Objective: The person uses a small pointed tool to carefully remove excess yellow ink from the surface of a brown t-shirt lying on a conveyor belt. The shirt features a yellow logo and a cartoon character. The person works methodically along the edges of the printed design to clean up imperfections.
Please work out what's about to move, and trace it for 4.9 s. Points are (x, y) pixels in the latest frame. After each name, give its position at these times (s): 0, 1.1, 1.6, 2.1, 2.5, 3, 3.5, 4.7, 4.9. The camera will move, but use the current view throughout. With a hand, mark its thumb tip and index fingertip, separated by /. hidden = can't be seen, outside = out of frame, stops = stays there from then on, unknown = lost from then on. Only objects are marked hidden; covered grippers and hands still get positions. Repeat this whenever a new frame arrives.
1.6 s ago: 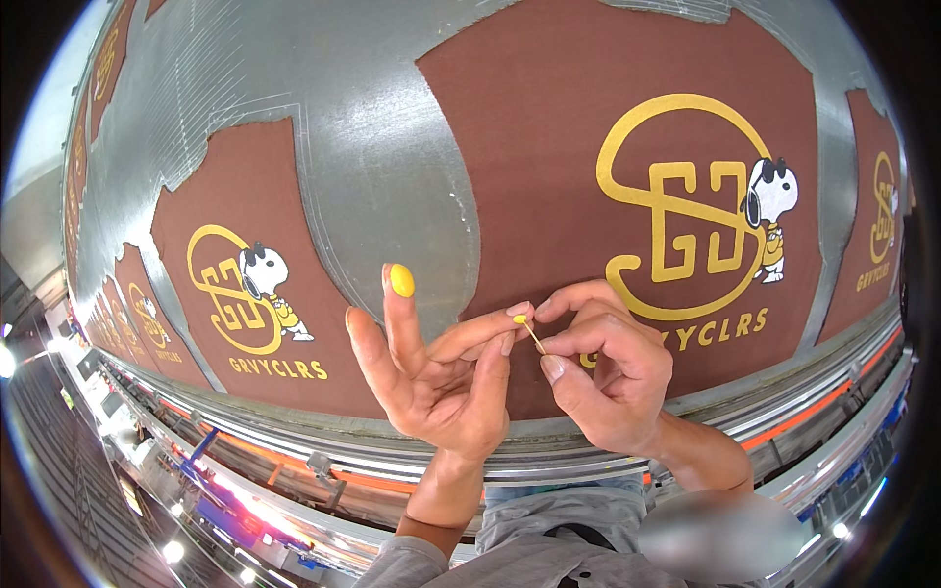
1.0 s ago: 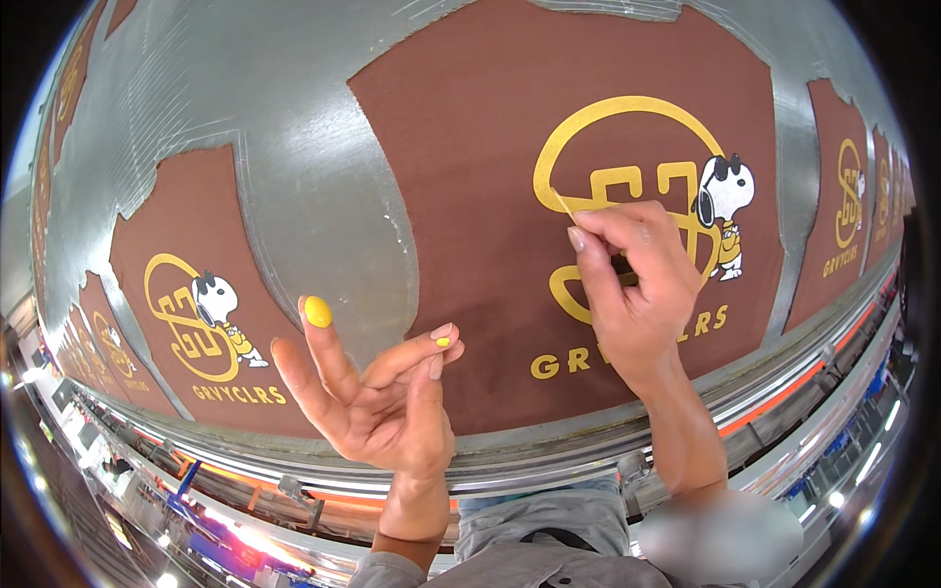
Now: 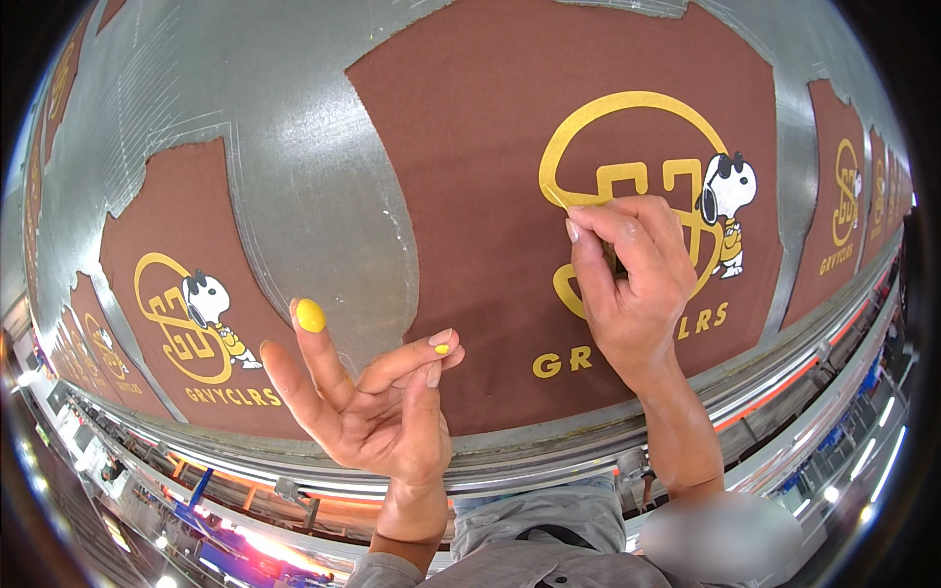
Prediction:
thin wooden toothpick: (560, 203) (539, 254) (590, 250) (544, 259) (545, 262) (560, 261) hidden hidden hidden
left hand: (415, 366)/(249, 347) (407, 366)/(254, 339) (401, 371)/(246, 353) (402, 376)/(253, 347) (400, 380)/(251, 355) (404, 385)/(248, 358) (269, 570)/(178, 575) outside outside
right hand: (582, 231)/(583, 218) (573, 244)/(573, 244) (599, 246)/(599, 246) (569, 255)/(575, 253) (570, 258)/(573, 261) (593, 256)/(590, 258) (635, 331)/(641, 321) (446, 485)/(444, 479) (448, 497)/(442, 484)

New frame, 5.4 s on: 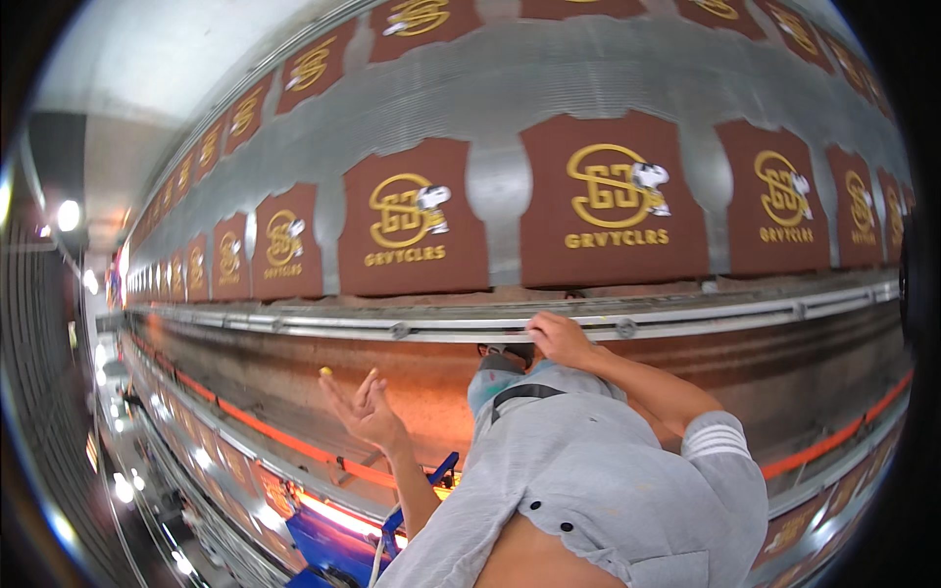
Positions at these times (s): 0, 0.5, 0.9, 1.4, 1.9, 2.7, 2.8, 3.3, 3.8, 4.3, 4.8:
left hand: (372, 385)/(320, 378) (347, 427)/(310, 425) (305, 445)/(281, 446) (255, 420)/(235, 425) (235, 392)/(218, 394) (212, 377)/(200, 376) (212, 373)/(201, 373) (189, 375)/(182, 377) (173, 370)/(172, 359) (165, 375)/(165, 364) (169, 384)/(170, 375)
right hand: (532, 332)/(531, 332) (422, 359)/(425, 356) (366, 377)/(359, 366) (290, 360)/(286, 351) (276, 335)/(277, 330) (244, 340)/(247, 334) (243, 337)/(245, 331) (216, 332)/(216, 328) (217, 315)/(217, 312) (206, 322)/(208, 322) (196, 332)/(197, 331)

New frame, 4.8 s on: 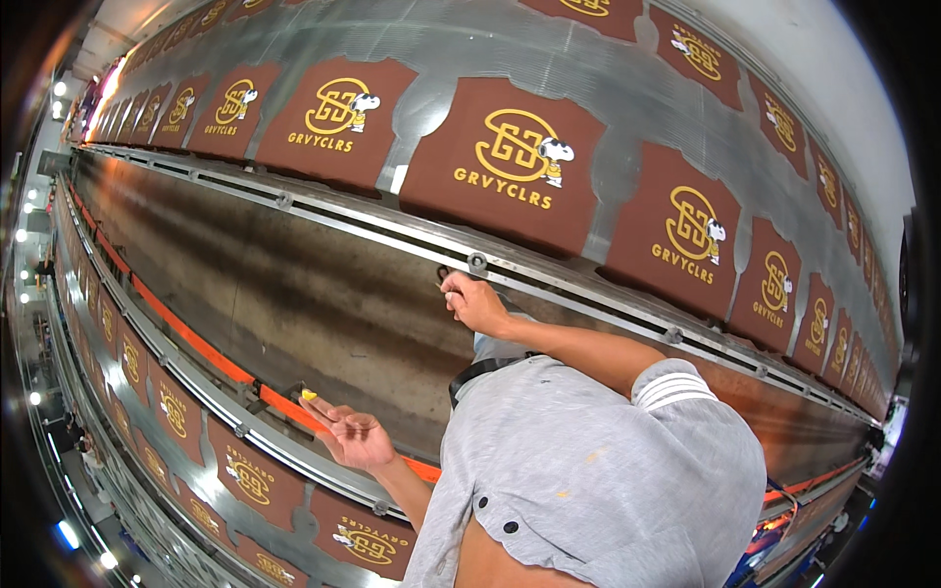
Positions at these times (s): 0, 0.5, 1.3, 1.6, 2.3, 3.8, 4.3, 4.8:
thin wooden toothpick: hidden (353, 254) hidden hidden hidden hidden hidden (209, 159)
left hand: (318, 437)/(303, 398) (244, 337)/(240, 302) (318, 140)/(325, 132) (324, 130)/(328, 128) (298, 133)/(317, 113) (129, 226)/(135, 204) (115, 195)/(122, 178) (104, 203)/(109, 188)
right hand: (449, 293)/(445, 289) (361, 257)/(361, 255) (352, 276)/(349, 273) (352, 280)/(349, 270) (355, 249)/(358, 247) (402, 199)/(411, 202) (366, 147)/(374, 146) (211, 161)/(213, 160)

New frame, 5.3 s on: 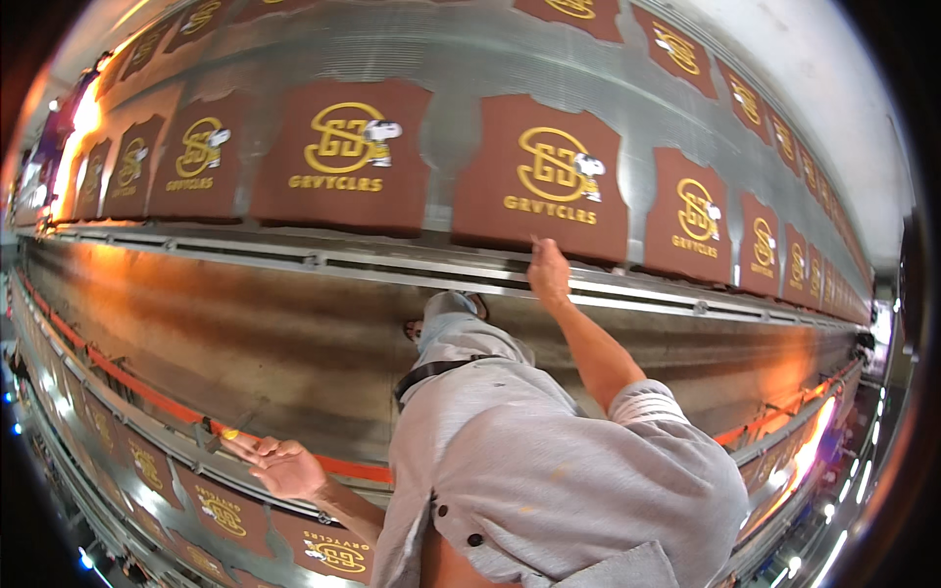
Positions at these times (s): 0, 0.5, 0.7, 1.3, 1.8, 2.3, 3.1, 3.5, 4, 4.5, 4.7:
thin wooden toothpick: (534, 240) (446, 223) (410, 217) (309, 204) (264, 233) (243, 264) (274, 227) (268, 224) (311, 221) (322, 211) (322, 211)
left hand: (254, 469)/(222, 433) (174, 420)/(154, 388) (136, 401)/(123, 374) (118, 317)/(126, 297) (154, 286)/(168, 263) (180, 270)/(192, 249) (201, 258)/(207, 233) (204, 257)/(210, 231) (203, 255)/(205, 227) (212, 245)/(215, 216) (213, 246)/(216, 217)
right hand: (538, 249)/(542, 246) (508, 216)/(510, 214) (326, 209)/(329, 209) (313, 210)/(313, 207) (273, 238)/(269, 228) (270, 254)/(265, 247) (284, 225)/(291, 223) (278, 225)/(285, 222) (323, 219)/(321, 211) (331, 216)/(329, 206) (331, 214)/(330, 206)

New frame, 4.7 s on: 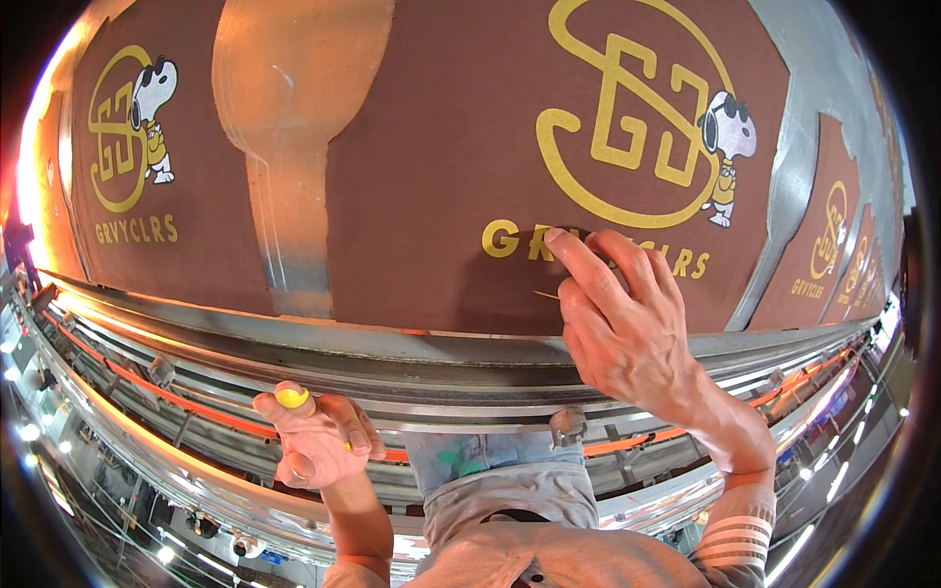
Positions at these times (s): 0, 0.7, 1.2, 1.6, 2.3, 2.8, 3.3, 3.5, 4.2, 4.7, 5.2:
thin wooden toothpick: (547, 295) (553, 297) (545, 295) (479, 376) (369, 490) (604, 410) (501, 527) (495, 575) outside hidden hidden
left hand: (303, 473)/(252, 388) (299, 469)/(250, 393) (300, 467)/(249, 390) (257, 535)/(196, 462) outside outside outside outside unknown
right hand: (577, 311)/(578, 294) (581, 315)/(579, 296) (569, 321)/(569, 303) (535, 324)/(542, 319) (397, 492)/(383, 484) (610, 430)/(598, 416) (513, 535)/(502, 518) (555, 509)/(544, 497) outside unknown

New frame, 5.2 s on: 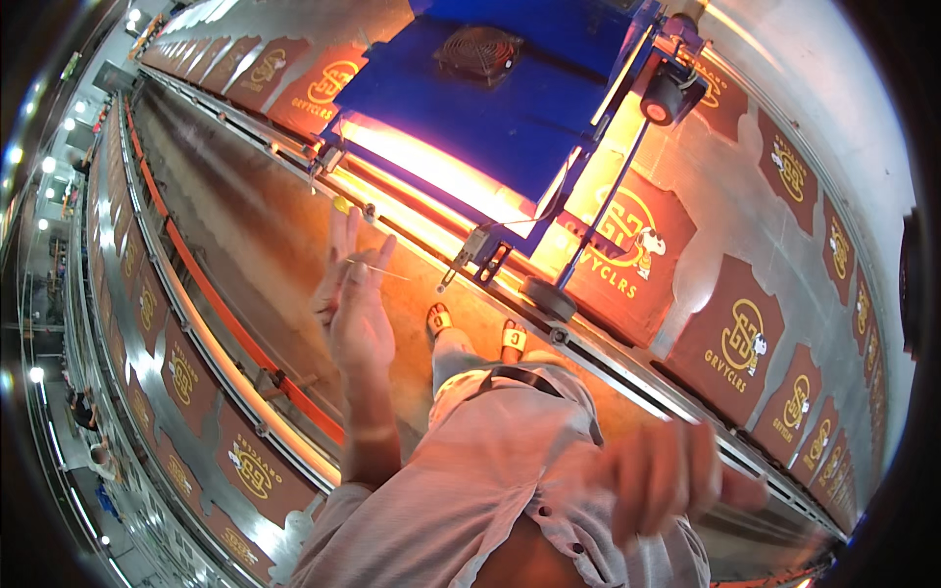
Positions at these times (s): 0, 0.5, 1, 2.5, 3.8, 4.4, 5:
thin wooden toothpick: (376, 269) (374, 275) (359, 249) (359, 191) (395, 225) stops
left hand: (353, 262)/(378, 248) (356, 271)/(376, 257) (351, 246)/(370, 236) (343, 183)/(347, 180) (388, 209)/(390, 211) stops
right hand: (762, 467)/(684, 496) (801, 511)/(713, 508) (758, 447)/(663, 485) (407, 338)/(433, 306) (491, 236)/(526, 213) (499, 231)/(536, 213) (499, 231)/(537, 214)

